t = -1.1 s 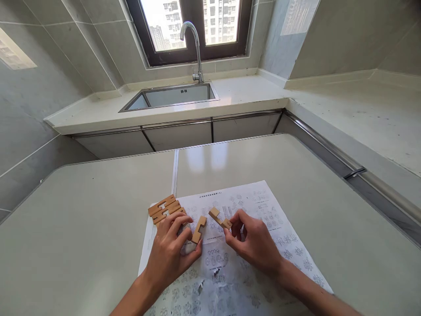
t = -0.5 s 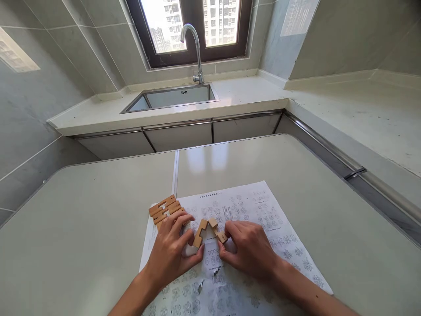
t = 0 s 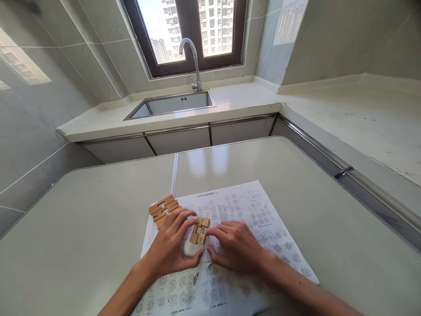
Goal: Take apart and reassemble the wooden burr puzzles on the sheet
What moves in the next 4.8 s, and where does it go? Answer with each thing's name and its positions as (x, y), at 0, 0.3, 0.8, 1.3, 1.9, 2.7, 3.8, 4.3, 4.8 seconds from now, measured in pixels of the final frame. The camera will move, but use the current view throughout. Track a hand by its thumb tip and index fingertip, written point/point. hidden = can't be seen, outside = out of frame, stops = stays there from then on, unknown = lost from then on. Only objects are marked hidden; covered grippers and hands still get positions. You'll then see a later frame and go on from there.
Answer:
dark flat wooden slat marked 3: (161, 204) (161, 204) (161, 204) (161, 204) (161, 204) (161, 204) (169, 200) (174, 193) (229, 202)
dark flat wooden slat marked 1: (165, 209) (165, 209) (165, 209) (165, 209) (165, 209) (165, 209) (172, 207) (178, 200) (236, 210)
dark flat wooden slat marked 2: (167, 214) (167, 214) (167, 214) (167, 214) (167, 214) (167, 214) (176, 214) (182, 207) (244, 216)
light notched wooden block marked 1: (196, 231) (195, 235) (188, 235) (181, 234) (176, 233) stops
light notched wooden block marked 3: (203, 231) (202, 232) (199, 232) (191, 241) (172, 244) stops
left hand: (200, 247)/(200, 226) (204, 239)/(211, 223) (187, 254)/(194, 239) (189, 251)/(187, 258) (172, 248)/(162, 233) (166, 220)/(163, 212) (170, 215)/(160, 216) (178, 209)/(172, 206) (232, 222)/(230, 216)
right hand: (212, 247)/(209, 240) (218, 227)/(217, 230) (224, 228)/(222, 233) (224, 231)/(224, 238) (221, 232)/(224, 238) (219, 232)/(221, 237) (219, 232)/(222, 240) (219, 232)/(221, 239) (230, 210)/(222, 216)

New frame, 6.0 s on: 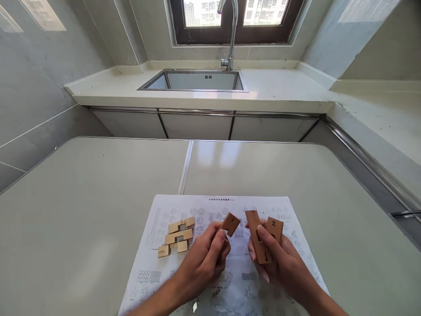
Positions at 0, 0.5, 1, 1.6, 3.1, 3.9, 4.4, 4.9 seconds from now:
dark flat wooden slat marked 3: (228, 227) (228, 226) (219, 241) (230, 259) (231, 268) (236, 260) (234, 255) (236, 255)
dark flat wooden slat marked 1: (258, 237) (254, 228) (248, 230) (239, 235) (251, 257) (242, 238) (238, 234) (241, 231)
dark flat wooden slat marked 2: (273, 234) (271, 235) (269, 237) (265, 240) (263, 242) (250, 232) (247, 228) (241, 235)
left hand: (227, 229)/(231, 239) (226, 227)/(233, 240) (240, 255)/(225, 256) (246, 266)/(239, 271) (245, 279)/(222, 280) (235, 246)/(219, 266) (232, 241)/(218, 262) (233, 241)/(221, 265)
right hand: (258, 224)/(252, 236) (260, 225)/(249, 230) (254, 232)/(247, 236) (257, 233)/(241, 238) (276, 239)/(246, 219) (266, 239)/(247, 217) (256, 245)/(248, 219) (250, 251)/(241, 228)

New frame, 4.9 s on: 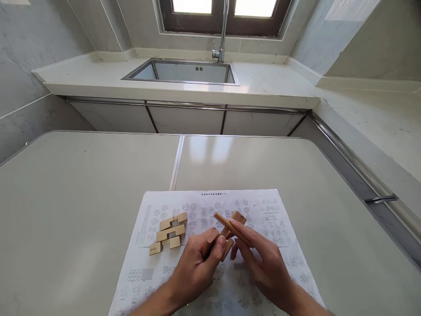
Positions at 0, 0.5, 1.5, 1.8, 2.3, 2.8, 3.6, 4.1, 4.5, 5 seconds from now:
dark flat wooden slat marked 3: (227, 249) (217, 250) (239, 245) (261, 210) (261, 217) (256, 257) (268, 237) (269, 234) (263, 225) (259, 218)
dark flat wooden slat marked 1: (232, 226) (234, 229) (242, 241) (236, 229) (217, 219) (223, 224) (216, 219) (217, 219) (217, 219) (221, 222)
dark flat wooden slat marked 2: (232, 229) (231, 229) (246, 245) (237, 230) (218, 213) (223, 219) (217, 209) (219, 211) (218, 211) (223, 215)
left hand: (224, 236)/(212, 259) (232, 247)/(216, 265) (241, 258)/(222, 273) (230, 237)/(231, 250) (219, 227)/(223, 224) (228, 232)/(227, 230) (218, 224)/(226, 218) (218, 226)/(228, 219) (217, 224)/(228, 219) (222, 228)/(231, 228)
right hand: (240, 244)/(232, 222) (240, 240)/(232, 223) (263, 231)/(253, 235) (271, 203)/(269, 218) (267, 203)/(258, 211) (256, 221)/(249, 231) (260, 209)/(251, 219) (259, 208)/(249, 218) (262, 207)/(254, 222) (261, 215)/(246, 215)

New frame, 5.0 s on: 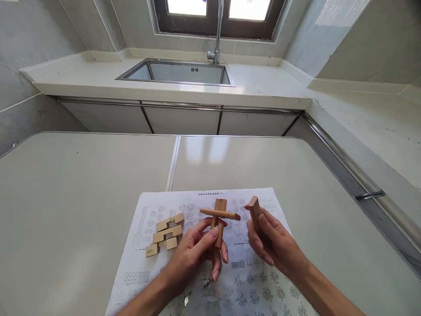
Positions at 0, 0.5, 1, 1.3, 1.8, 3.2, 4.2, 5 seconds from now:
dark flat wooden slat marked 3: (256, 217) (245, 235) (239, 225) (227, 233) (227, 224) (263, 191) stops
dark flat wooden slat marked 1: (218, 222) (228, 231) (223, 230) (232, 238) (231, 236) (262, 197) stops
dark flat wooden slat marked 2: (220, 214) (224, 222) (219, 218) (238, 237) (238, 231) (265, 194) stops
light notched wooden block marked 1: (167, 233) (167, 233) (167, 233) (167, 233) (167, 233) (167, 233) (167, 233) (203, 232)
light notched wooden block marked 3: (161, 247) (161, 247) (161, 247) (161, 247) (161, 247) (161, 247) (161, 247) (201, 243)
light notched wooden block marked 2: (170, 221) (170, 221) (170, 221) (170, 221) (170, 221) (170, 221) (170, 221) (203, 220)
left hand: (219, 227)/(228, 227) (228, 238)/(239, 236) (222, 233)/(232, 238) (227, 246)/(233, 260) (227, 247)/(234, 262) (228, 242)/(226, 258) (166, 253)/(164, 217) (200, 242)/(204, 221)
right hand: (257, 213)/(243, 214) (249, 236)/(237, 240) (247, 226)/(238, 225) (239, 232)/(233, 239) (240, 230)/(233, 241) (264, 199)/(260, 198) (247, 216)/(245, 223) (238, 229)/(237, 237)

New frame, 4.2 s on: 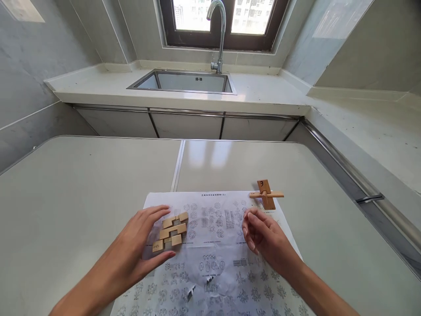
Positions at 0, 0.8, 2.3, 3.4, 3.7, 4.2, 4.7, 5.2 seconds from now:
light notched wooden block marked 1: (172, 230) (206, 227) (218, 219) (218, 219) (218, 219) (218, 219) (218, 219) (212, 224)
light notched wooden block marked 3: (167, 243) (204, 239) (218, 245) (228, 236) (227, 239) (234, 237) (240, 225) (237, 226)
light notched wooden block marked 2: (175, 219) (207, 217) (206, 213) (206, 231) (214, 237) (213, 239) (196, 223) (193, 221)
left hand: (171, 247)/(171, 214) (204, 238)/(208, 218) (202, 218)/(201, 218) (211, 229)/(217, 214) (223, 264)/(222, 217) (220, 259)/(219, 221) (201, 237)/(201, 209) (211, 233)/(210, 230)
right hand: (249, 213)/(246, 221) (239, 225)/(239, 234) (229, 245)/(226, 240) (237, 234)/(229, 232) (235, 238)/(232, 239) (243, 235)/(242, 239) (248, 221)/(248, 229) (247, 221)/(245, 229)

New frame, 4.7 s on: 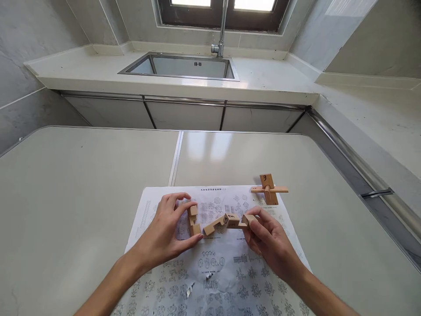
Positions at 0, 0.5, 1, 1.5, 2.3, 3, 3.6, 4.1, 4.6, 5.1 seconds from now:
light notched wooden block marked 1: (214, 226) (213, 226) (228, 230) (227, 249) (225, 250) (211, 229) (192, 209) (217, 240) (222, 250) (224, 246)
light notched wooden block marked 3: (241, 222) (238, 223) (232, 239) (227, 241) (223, 239) (209, 221) (188, 203) (210, 230) (220, 233) (222, 238)
light notched wooden block marked 2: (194, 221) (191, 219) (191, 219) (191, 219) (191, 219) (208, 224) (221, 228) (227, 234) (219, 238) (229, 251)
left hand: (199, 234)/(200, 205) (210, 230)/(208, 227) (225, 248)/(224, 220) (237, 275)/(230, 228) (232, 277)/(223, 230) (217, 245)/(205, 213) (201, 219)/(188, 198) (225, 268)/(212, 222) (228, 274)/(220, 226) (225, 263)/(224, 227)
right hand: (249, 219)/(249, 226) (249, 219)/(246, 226) (243, 238)/(236, 237) (235, 245)/(235, 242) (237, 239)/(231, 235) (228, 246)/(226, 240) (232, 233)/(227, 228) (232, 242)/(222, 240) (229, 244)/(218, 241) (238, 249)/(222, 226)

